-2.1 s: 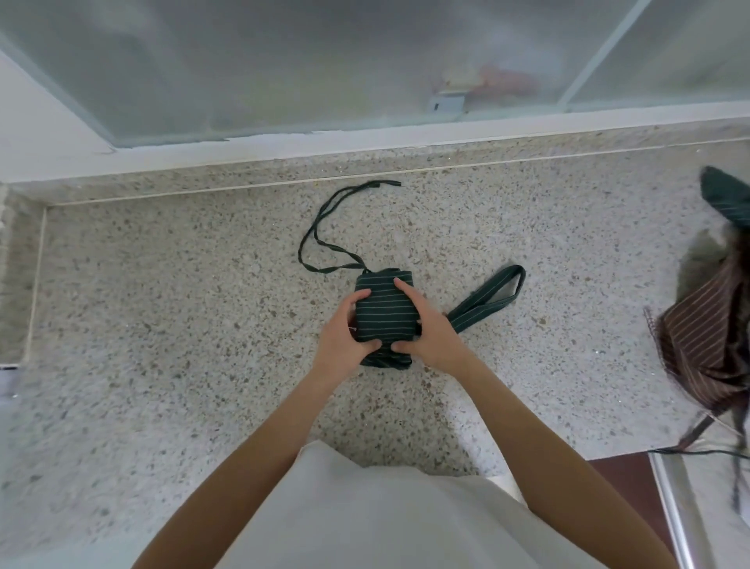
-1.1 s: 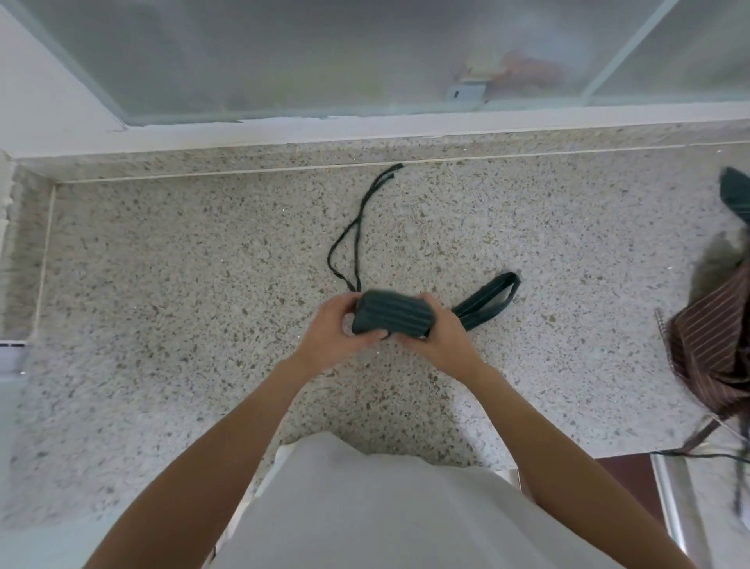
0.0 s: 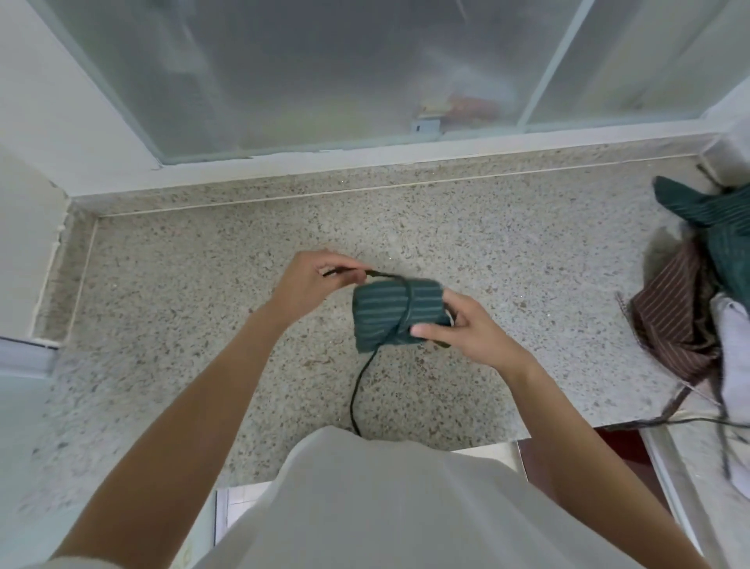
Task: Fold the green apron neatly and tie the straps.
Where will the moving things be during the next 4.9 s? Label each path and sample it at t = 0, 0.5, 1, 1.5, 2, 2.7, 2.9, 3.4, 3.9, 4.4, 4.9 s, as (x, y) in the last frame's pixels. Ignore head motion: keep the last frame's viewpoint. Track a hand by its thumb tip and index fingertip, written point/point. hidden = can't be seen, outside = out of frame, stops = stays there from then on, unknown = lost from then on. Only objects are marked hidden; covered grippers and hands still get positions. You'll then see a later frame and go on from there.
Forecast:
green striped apron: (396, 313) (434, 245) (400, 342) (371, 252) (377, 254) (382, 255) (382, 267) (383, 278) (374, 289) (367, 294) (360, 285)
left hand: (365, 274)/(371, 263) (398, 298)/(417, 290) (376, 317)/(376, 317) (354, 253)/(351, 250) (366, 266)/(366, 258) (357, 292)/(352, 287) (342, 280)/(338, 282) (338, 268)/(337, 269) (348, 304)/(353, 287) (350, 282)/(356, 280) (329, 275)/(330, 276)
right hand: (408, 329)/(401, 294) (442, 249)/(435, 235) (408, 345)/(405, 328) (372, 255)/(380, 259) (382, 255)/(406, 248) (371, 275)/(361, 268) (361, 263)/(359, 263) (342, 286)/(350, 284) (353, 291)/(351, 292) (360, 279)/(355, 276) (354, 276)/(348, 276)

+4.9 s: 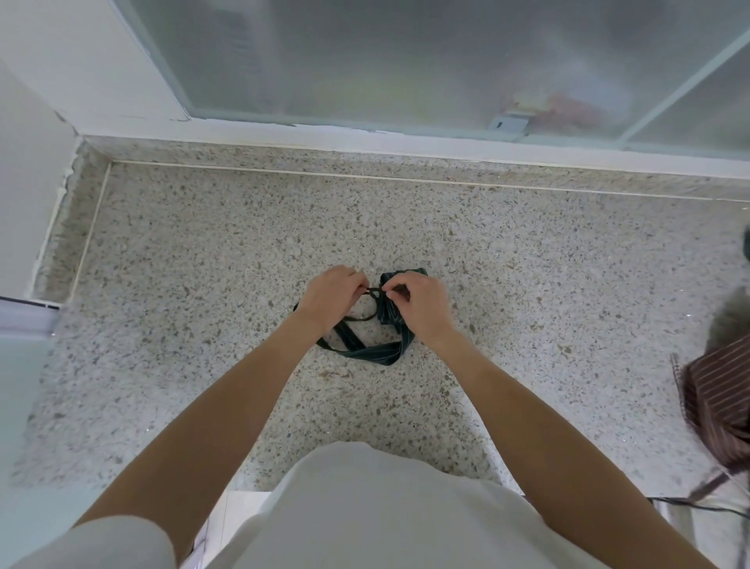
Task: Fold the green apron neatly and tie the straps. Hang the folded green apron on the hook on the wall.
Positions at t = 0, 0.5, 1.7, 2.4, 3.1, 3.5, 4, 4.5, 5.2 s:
green striped apron: (396, 300) (400, 299) (565, 492) outside outside outside outside outside outside
left hand: (363, 282)/(363, 280) (355, 291)/(351, 292) (515, 439)/(516, 432) outside unknown
right hand: (391, 290)/(385, 288) (421, 299)/(428, 296) (597, 464)/(581, 457) outside unknown

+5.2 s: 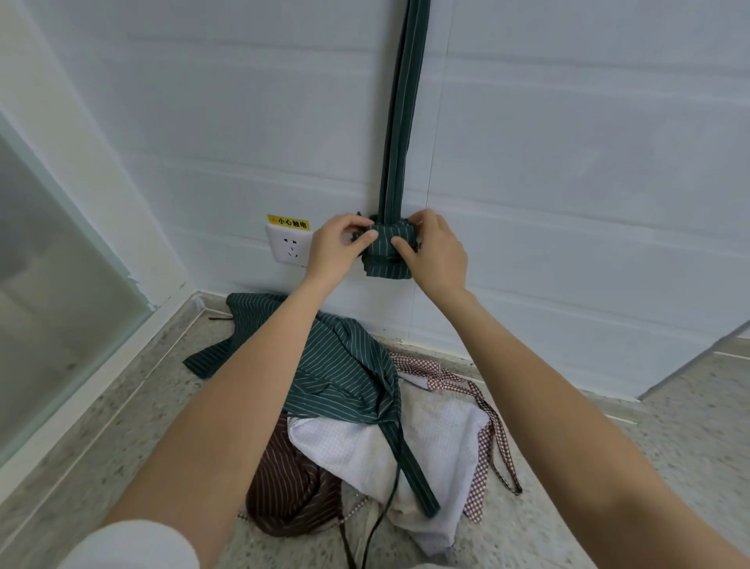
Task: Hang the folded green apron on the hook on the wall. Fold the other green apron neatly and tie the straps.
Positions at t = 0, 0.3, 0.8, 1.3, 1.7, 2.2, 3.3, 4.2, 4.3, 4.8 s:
green striped apron: (334, 366) (334, 366) (334, 366) (322, 367) (303, 357) (264, 506) outside outside outside outside
left hand: (374, 232)/(371, 225) (330, 271)/(327, 259) (288, 366)/(276, 314) (317, 362)/(296, 306) (284, 334)/(269, 320) (236, 543)/(220, 517) unknown
right hand: (396, 236)/(413, 220) (402, 303)/(402, 286) (350, 379)/(361, 329) (333, 356)/(345, 310) (321, 334)/(322, 319) (299, 541)/(286, 513) outside outside outside outside

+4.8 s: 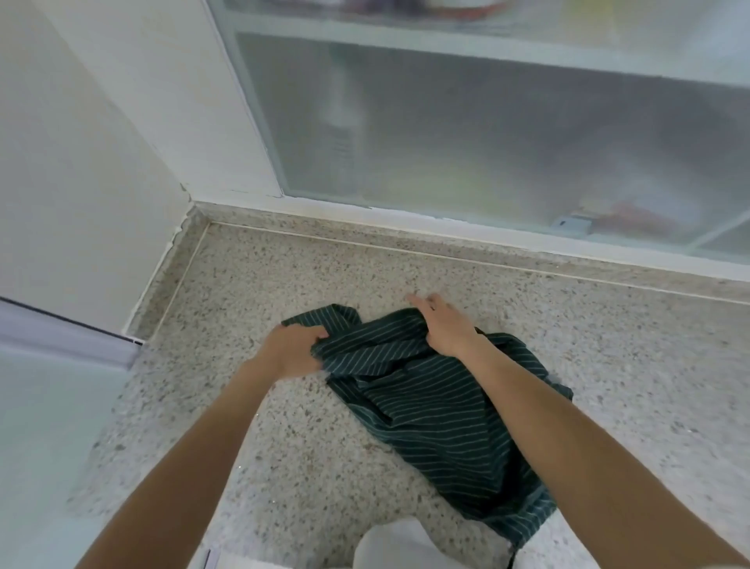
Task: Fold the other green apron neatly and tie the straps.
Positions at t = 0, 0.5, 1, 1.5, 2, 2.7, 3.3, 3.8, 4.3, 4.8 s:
green striped apron: (439, 417) (454, 402) (454, 351) (430, 363) (420, 362) (428, 371) (428, 370) (425, 359) (415, 401) (430, 464)
left hand: (325, 356)/(329, 334) (309, 301)/(307, 298) (389, 227)/(389, 217) (400, 332)/(385, 275) (402, 331)/(396, 312) (435, 474)/(427, 460) (429, 392)/(421, 387) (427, 369)/(422, 368) (464, 499)/(455, 434) (408, 549)/(395, 538)
right hand: (434, 330)/(409, 295) (480, 301)/(480, 300) (570, 255)/(580, 235) (451, 346)/(469, 298) (450, 379)/(451, 362) (483, 474)/(484, 469) (442, 494)/(465, 468) (441, 446)/(444, 427) (499, 445)/(496, 437) outside/(532, 538)

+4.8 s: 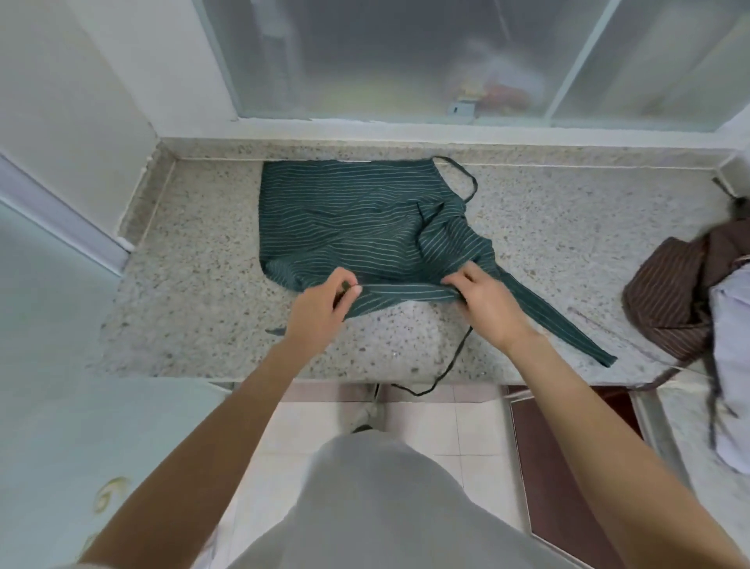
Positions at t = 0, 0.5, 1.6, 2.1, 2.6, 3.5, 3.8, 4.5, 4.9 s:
green striped apron: (369, 241) (370, 305) (361, 281) (382, 271) (401, 257) (412, 267) (420, 262) (406, 269) (397, 272)
left hand: (360, 288)/(351, 290) (265, 415)/(284, 395) (392, 299)/(402, 291) (472, 240)/(480, 237) (497, 236)/(510, 234) (530, 275)/(547, 247) (527, 276)/(546, 245) (395, 347)/(393, 335) (398, 357)/(388, 330)
right hand: (459, 303)/(447, 284) (505, 421)/(492, 416) (505, 301)/(503, 287) (520, 293)/(509, 284) (555, 283)/(554, 270) (592, 296)/(592, 297) (607, 253)/(628, 232) (443, 388)/(441, 357) (443, 353)/(441, 321)

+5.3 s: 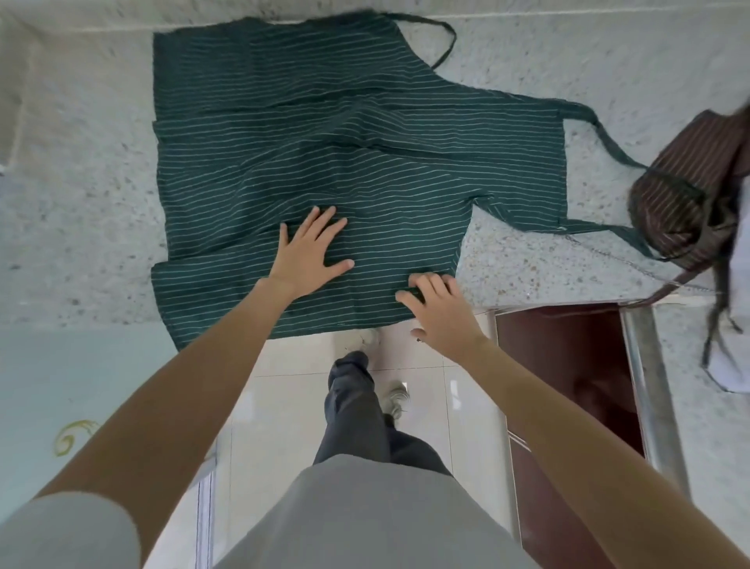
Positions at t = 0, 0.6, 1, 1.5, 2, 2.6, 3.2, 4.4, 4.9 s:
green striped apron: (346, 176) (343, 186) (336, 223) (325, 226) (306, 149) (307, 139) (301, 143) (308, 143) (319, 149)
left hand: (353, 259)/(343, 217) (323, 318)/(322, 300) (240, 370)/(248, 354) (192, 312)/(192, 306) (136, 78)/(137, 77) (203, 53)/(203, 71) (173, 61)/(188, 62) (369, 134)/(367, 100) (429, 140)/(440, 128)
right hand: (418, 333)/(406, 298) (417, 293)/(410, 290) (470, 348)/(446, 329) (459, 293)/(450, 286) (421, 33)/(435, 33) (373, 35)/(379, 47) (378, 44)/(385, 44) (442, 96)/(447, 105) (498, 146)/(501, 137)

